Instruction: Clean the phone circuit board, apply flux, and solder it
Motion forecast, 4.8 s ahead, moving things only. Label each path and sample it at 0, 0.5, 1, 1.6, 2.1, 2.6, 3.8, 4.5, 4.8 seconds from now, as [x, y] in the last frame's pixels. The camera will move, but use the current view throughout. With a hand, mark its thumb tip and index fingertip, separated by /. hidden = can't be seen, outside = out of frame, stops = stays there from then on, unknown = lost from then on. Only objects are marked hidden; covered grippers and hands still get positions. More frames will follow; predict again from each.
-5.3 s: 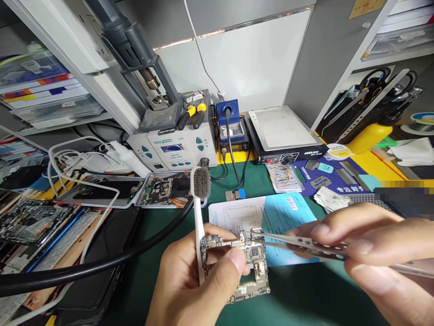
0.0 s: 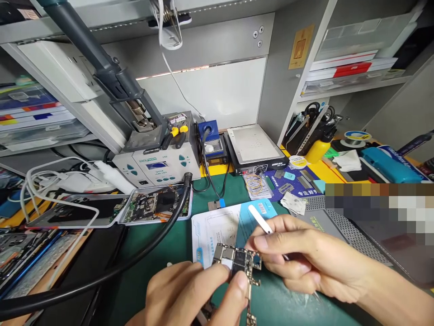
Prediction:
phone circuit board: [237, 270] [236, 273] [236, 272] [236, 265] [238, 262] [239, 263] [237, 256] stops
white toothbrush: hidden [167, 268] [169, 266] [171, 263] [173, 263] [174, 264] [175, 262] [220, 312] [221, 312]
metal tweezers: [273, 237] [272, 238] [272, 237] [272, 234] [274, 232] [274, 232] [277, 230] [278, 228] [277, 226]
right hand: [251, 244]/[269, 254] [252, 254]/[249, 255] [252, 253]/[249, 254] [251, 245]/[249, 249] [255, 235]/[248, 241] [256, 246]/[249, 244] [251, 240]/[260, 248] [254, 239]/[268, 246] [253, 235]/[266, 244]

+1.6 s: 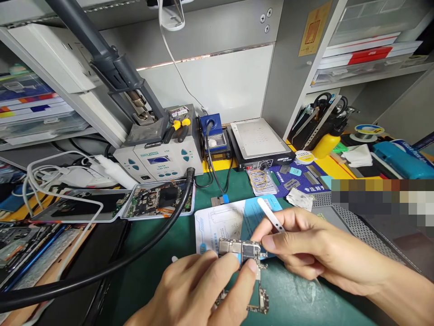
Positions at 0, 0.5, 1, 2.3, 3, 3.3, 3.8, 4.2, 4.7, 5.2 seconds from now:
phone circuit board: [243, 263] [245, 260] [246, 260] [244, 254] stops
white toothbrush: [175, 260] [177, 260] [178, 261] [179, 259] [228, 311] [228, 312] [227, 312] [226, 312] [224, 309] [223, 309]
metal tweezers: [281, 232] [284, 230] [284, 229] [286, 228] [287, 225] stops
left hand: [238, 278]/[254, 270] [236, 285]/[255, 267] [234, 290]/[251, 267] [243, 280]/[252, 263] stops
right hand: [259, 243]/[256, 246] [263, 232]/[256, 239] [265, 244]/[256, 242] [259, 238]/[268, 246] [261, 236]/[276, 244] [261, 233]/[275, 242] [263, 235]/[269, 244] [264, 235]/[271, 246] [262, 232]/[269, 245] [261, 231]/[270, 246]

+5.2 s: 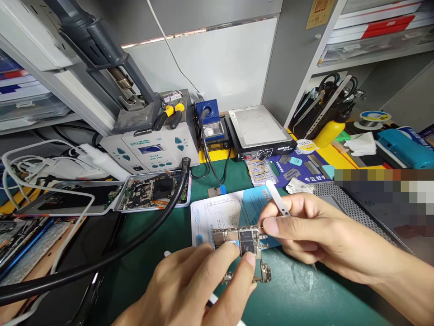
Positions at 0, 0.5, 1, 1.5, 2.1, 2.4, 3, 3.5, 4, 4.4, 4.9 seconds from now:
phone circuit board: [241, 248] [240, 245] [242, 238] [247, 236] [249, 237] [245, 240] [233, 235] [233, 239] [237, 240] [237, 241] [243, 249]
white toothbrush: [218, 303] [220, 299] [220, 299] [231, 304] [237, 308] [232, 312] [223, 313] [227, 317] [227, 320] outside outside
metal tweezers: [286, 214] [285, 212] [287, 209] [292, 206] [296, 208] [298, 210] [290, 215] [288, 216] [289, 216] [289, 217] [280, 231]
left hand: [241, 272]/[250, 261] [236, 267]/[248, 258] [232, 268]/[250, 258] [225, 254]/[228, 225] [229, 257]/[228, 226] [227, 253]/[223, 242] [218, 252]/[207, 249] [213, 257]/[206, 255] [214, 259]/[208, 258] [214, 262]/[208, 262] [225, 276]/[213, 280]
right hand: [260, 223]/[270, 238] [260, 229]/[274, 236] [260, 215]/[271, 229] [266, 217]/[281, 225] [265, 207]/[283, 221] [268, 217]/[271, 227] [258, 228]/[260, 231] [261, 228]/[265, 239] [265, 224]/[267, 238] [264, 222]/[274, 242] [244, 238]/[266, 250]

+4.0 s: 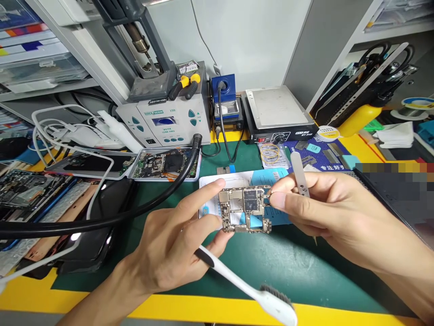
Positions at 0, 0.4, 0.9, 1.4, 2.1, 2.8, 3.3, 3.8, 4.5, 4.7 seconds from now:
phone circuit board: [245, 210] [245, 212] [250, 219] [253, 220] [252, 219] [254, 221] [255, 224] [257, 229] stops
white toothbrush: [229, 274] [228, 280] [234, 295] [229, 289] [233, 291] [231, 287] [231, 292] [227, 296] [223, 296] [223, 295]
metal tweezers: [304, 192] [304, 192] [292, 204] [297, 206] [289, 206] [292, 206] [292, 206] [290, 206] [299, 205] [298, 206]
left hand: [220, 226]/[216, 222] [220, 229]/[216, 224] [229, 241]/[219, 241] [230, 242]/[220, 238] [228, 239]/[220, 241] [228, 239]/[218, 240] [231, 243]/[219, 244] [232, 248]/[218, 252] [231, 249]/[218, 248] [232, 248]/[218, 247]
right hand: [277, 198]/[276, 212] [275, 196]/[282, 216] [253, 207]/[274, 222] [262, 207]/[268, 217] [253, 214]/[269, 227] [266, 209]/[270, 225] [247, 213]/[255, 207] [260, 210]/[274, 229] [274, 213]/[274, 223] [274, 214]/[278, 225]

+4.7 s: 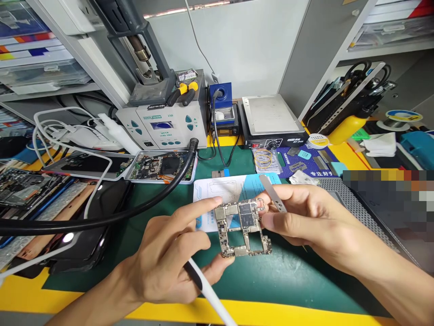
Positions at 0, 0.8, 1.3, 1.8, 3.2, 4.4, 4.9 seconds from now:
phone circuit board: [242, 228] [240, 232] [243, 239] [245, 241] [234, 216] [235, 220] [224, 211]
white toothbrush: [209, 292] [212, 288] [213, 297] [212, 301] [217, 284] [208, 284] [207, 283]
metal tweezers: [281, 208] [280, 207] [272, 208] [274, 210] [277, 200] hidden [302, 169]
left hand: [221, 249]/[206, 247] [232, 265]/[206, 243] [229, 260]/[207, 258] [223, 262]/[208, 264] [217, 241]/[206, 236] [219, 245]/[204, 244] [211, 239]/[199, 221]
right hand: [258, 215]/[263, 227] [252, 211]/[253, 225] [248, 220]/[249, 238] [246, 219]/[245, 235] [251, 201]/[251, 213] unknown

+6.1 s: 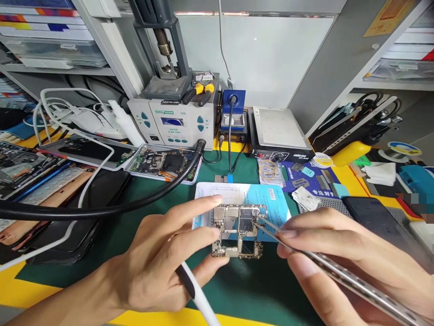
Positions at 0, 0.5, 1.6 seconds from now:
metal tweezers: [332, 269] [334, 267] [332, 240]
right hand: [297, 254]/[287, 253] [294, 253]/[286, 248] [286, 232]/[285, 227]

